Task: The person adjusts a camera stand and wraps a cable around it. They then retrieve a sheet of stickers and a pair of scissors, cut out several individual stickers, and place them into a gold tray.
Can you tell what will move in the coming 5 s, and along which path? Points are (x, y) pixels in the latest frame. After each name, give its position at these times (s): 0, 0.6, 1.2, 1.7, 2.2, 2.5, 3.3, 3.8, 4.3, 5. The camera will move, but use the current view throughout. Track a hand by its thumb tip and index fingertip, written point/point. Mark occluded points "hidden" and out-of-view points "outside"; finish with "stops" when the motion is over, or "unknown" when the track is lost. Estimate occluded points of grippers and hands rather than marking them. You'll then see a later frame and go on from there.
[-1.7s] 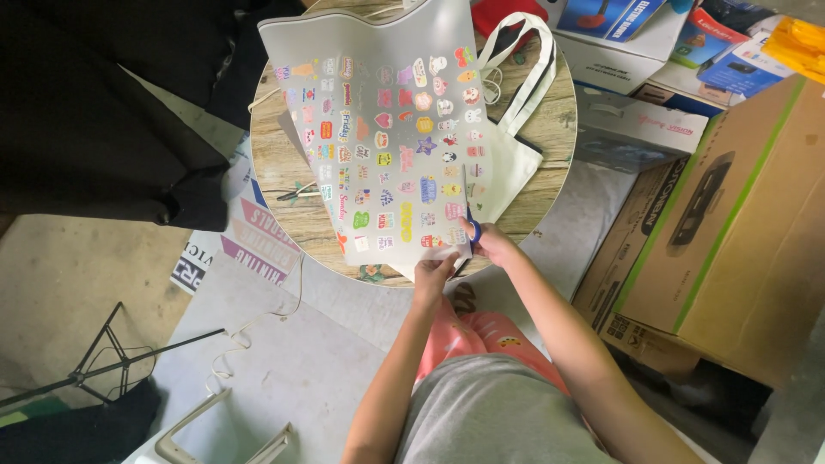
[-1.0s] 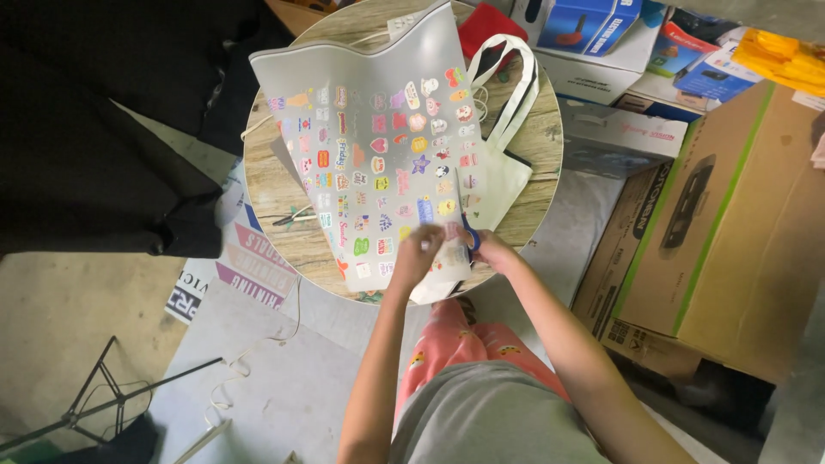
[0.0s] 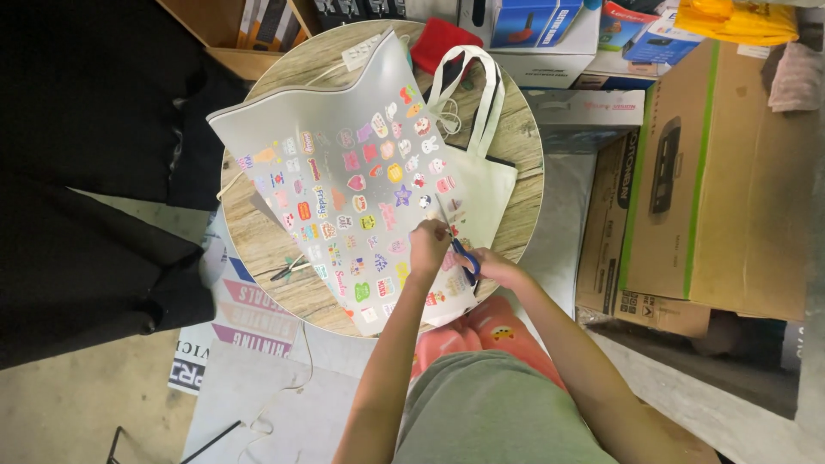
blue-handled scissors: (456, 245) (461, 240) (456, 236) (454, 232) (455, 228) (455, 222) (457, 215) (452, 218) (453, 226) (459, 217)
large translucent sticker sheet: (351, 187) (356, 183) (357, 188) (359, 189) (363, 194) (366, 194) (369, 193) (364, 189) (357, 191) (370, 196)
left hand: (446, 234)/(445, 226) (450, 240)/(448, 230) (448, 236)/(446, 230) (446, 242)/(446, 234) (448, 245)/(441, 236) (449, 244)/(439, 237) (456, 243)/(447, 234) (445, 212)/(426, 182) (443, 220)/(419, 188) (447, 211)/(450, 203)
right hand: (454, 255)/(460, 268) (457, 247)/(462, 263) (454, 239)/(445, 259) (449, 231)/(452, 251) (448, 227)/(448, 246) (450, 222)/(450, 240) (452, 217)/(448, 234) (449, 221)/(451, 241) (450, 232)/(454, 252) (455, 217)/(451, 238)

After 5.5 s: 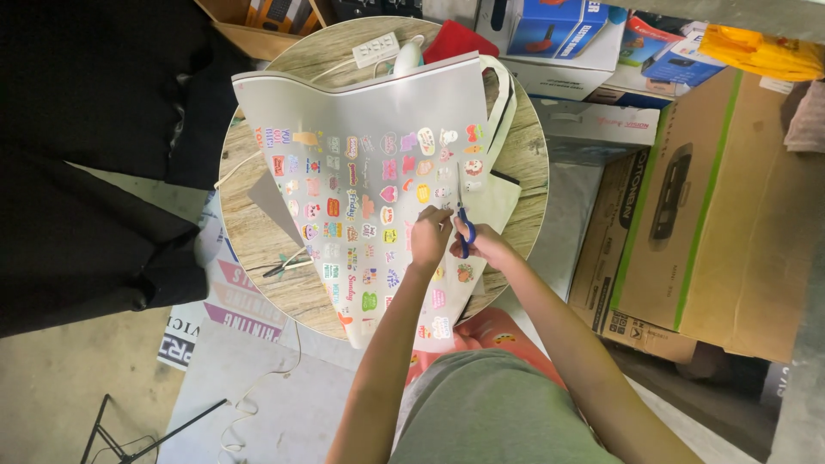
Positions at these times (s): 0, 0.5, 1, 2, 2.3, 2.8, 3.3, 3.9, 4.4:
blue-handled scissors: (462, 215) (461, 210) (466, 207) (476, 194) (477, 189) (483, 181) (468, 188) (456, 193) (451, 189)
left hand: (447, 220)/(450, 211) (448, 220)/(450, 212) (451, 223)/(454, 214) (459, 227)/(461, 216) (455, 229)/(460, 218) (454, 234)/(457, 225) (436, 159)/(426, 132) (415, 103)/(411, 99) (411, 107)/(408, 101)
right hand: (457, 217)/(456, 238) (456, 210)/(453, 231) (459, 206)/(456, 224) (470, 189)/(463, 209) (472, 186)/(465, 205) (477, 178)/(473, 196) (463, 203)/(465, 213) (452, 218)/(458, 224) (448, 207)/(451, 215)

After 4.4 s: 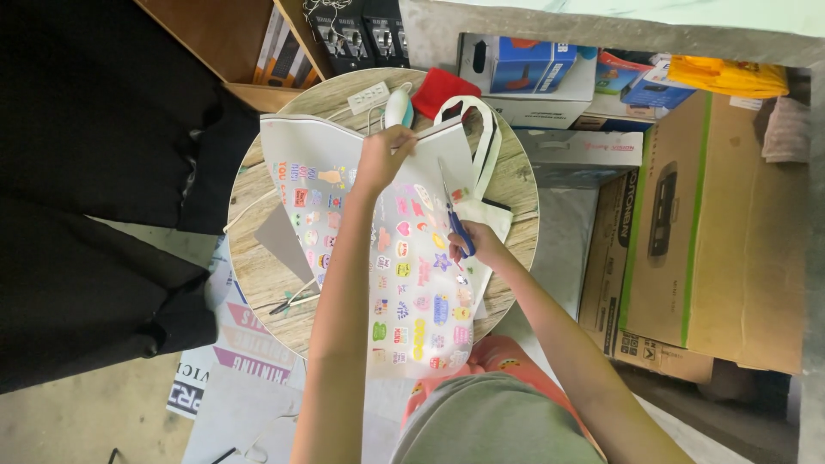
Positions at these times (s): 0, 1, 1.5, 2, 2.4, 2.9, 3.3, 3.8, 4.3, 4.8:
blue-handled scissors: (452, 217) (440, 209) (438, 212) (462, 214) (437, 206) (441, 151) (460, 175) (430, 251) stops
large translucent sticker sheet: (379, 235) (383, 239) (386, 246) (357, 251) stops
narrow sticker strip: (455, 168) (444, 174) (442, 171) (402, 169) (413, 207) (410, 206) (395, 217) (383, 224) (388, 227) (389, 237)
left hand: (415, 141)/(412, 135) (434, 165)/(423, 158) (432, 159)/(425, 150) (324, 162)/(323, 163) (347, 219)/(350, 219) (395, 208)/(396, 206) (392, 207)/(391, 205) (381, 206)/(375, 188) (390, 218)/(390, 199) (396, 215)/(387, 199)
right hand: (449, 234)/(453, 242) (437, 230)/(441, 235) (436, 232)/(442, 238) (450, 229)/(453, 232) (422, 227)/(434, 211) (413, 188)/(423, 181) (433, 207)/(442, 202) (434, 271)/(429, 282) (427, 266)/(429, 272) (433, 266)/(438, 275)

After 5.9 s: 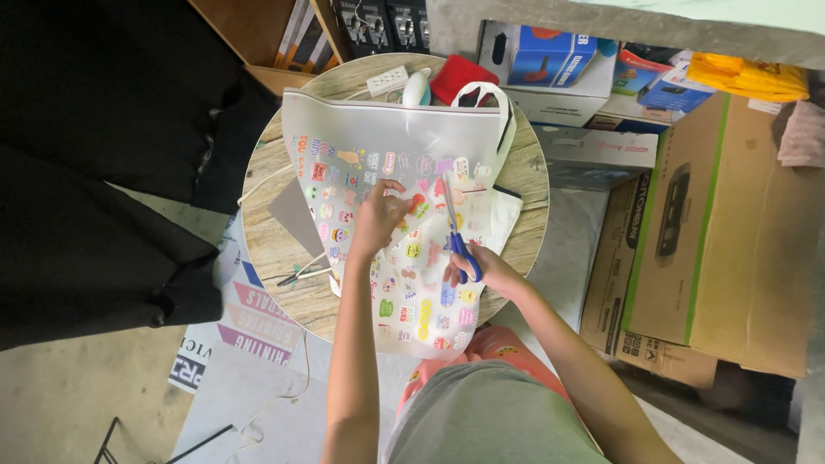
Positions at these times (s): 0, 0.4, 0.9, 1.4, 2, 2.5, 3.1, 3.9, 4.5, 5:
blue-handled scissors: (456, 236) (490, 197) (568, 179) (721, 132) outside outside outside outside outside outside
narrow sticker strip: (406, 238) (449, 230) (522, 192) (646, 145) (816, 16) outside outside outside outside outside
left hand: (414, 203)/(403, 193) (455, 205)/(457, 187) (499, 156)/(496, 129) (606, 100)/(601, 84) outside outside outside outside outside outside
right hand: (449, 256)/(453, 267) (458, 228)/(466, 220) (535, 211)/(552, 204) (692, 169)/(705, 163) outside outside outside outside outside outside

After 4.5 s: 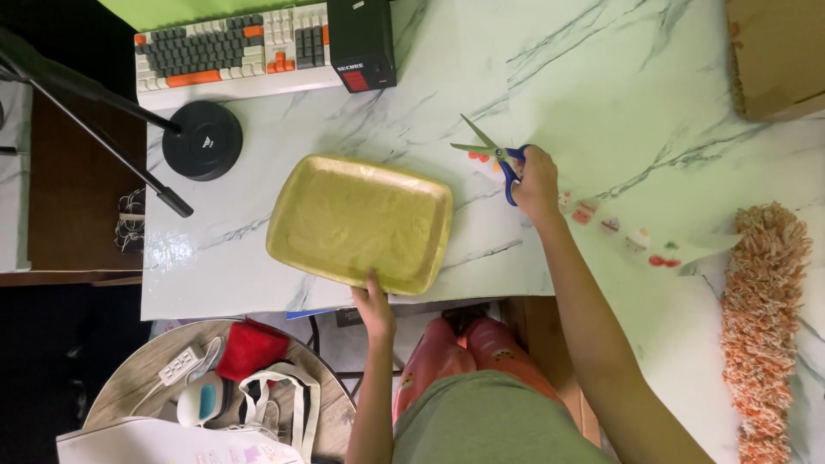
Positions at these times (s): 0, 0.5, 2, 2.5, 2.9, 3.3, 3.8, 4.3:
blue-handled scissors: (500, 155) (477, 156) (400, 293) (385, 277) (390, 279) (397, 278) (399, 273) (409, 266)
narrow sticker strip: (583, 211) (557, 211) (451, 202) (441, 202) (446, 207) (449, 211) (454, 206) (444, 205)
gold tray: (361, 224) (369, 217) (336, 245) stops
small red sticker: hidden hidden hidden hidden hidden (336, 254) (345, 258) (317, 269)
left hand: (371, 273)/(365, 263) (389, 268)/(394, 267) (356, 235)/(350, 226) (364, 246)/(356, 237) (365, 248)/(357, 238) (369, 250)/(361, 237) (375, 253)/(370, 239) (363, 245)/(347, 222)
right hand: (509, 176)/(521, 158) (482, 164)/(494, 156) (407, 316)/(411, 335) (385, 296)/(390, 315) (392, 304)/(399, 316) (400, 304)/(409, 315) (402, 299)/(411, 311) (409, 292)/(416, 305)

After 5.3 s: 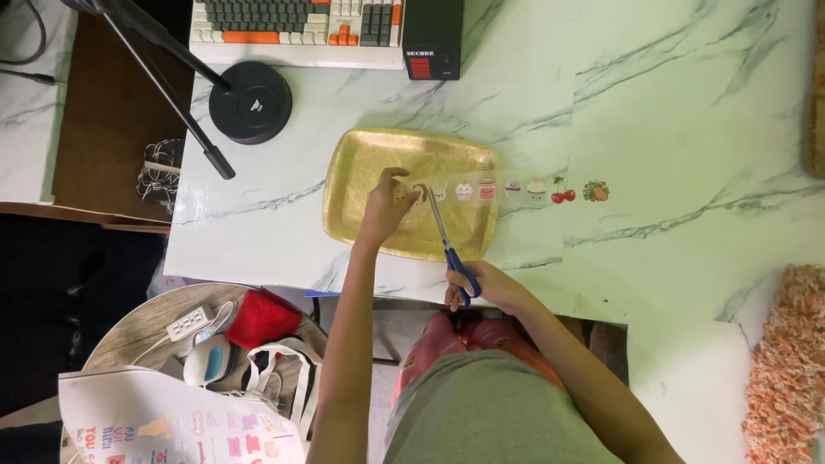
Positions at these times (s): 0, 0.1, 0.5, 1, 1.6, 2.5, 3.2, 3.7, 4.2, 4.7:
blue-handled scissors: (449, 250) (446, 254) (433, 270) (432, 262) (432, 261) (436, 257) (453, 250) (462, 257) (448, 270) (445, 254)
narrow sticker strip: (496, 191) (494, 192) (501, 194) (506, 197) (506, 194) (511, 196) (519, 189) (512, 182) (494, 179) (499, 184)
small orange sticker: hidden hidden hidden (406, 216) (409, 220) (412, 230) (390, 223) (390, 223) hidden hidden
left hand: (418, 196)/(405, 174) (409, 196)/(399, 175) (411, 203)/(412, 186) (411, 222)/(406, 207) (418, 228)/(409, 213) (417, 237)/(414, 223) (446, 237)/(433, 201) (444, 219)/(430, 196) (415, 201)/(403, 186) (430, 211)/(413, 197)
right hand: (448, 272)/(451, 290) (447, 275)/(448, 293) (438, 288)/(436, 312) (434, 276)/(431, 300) (432, 282)/(434, 298) (437, 279)/(444, 295) (453, 275)/(456, 289) (463, 279)/(462, 296) (449, 289)/(450, 311) (446, 274)/(446, 292)

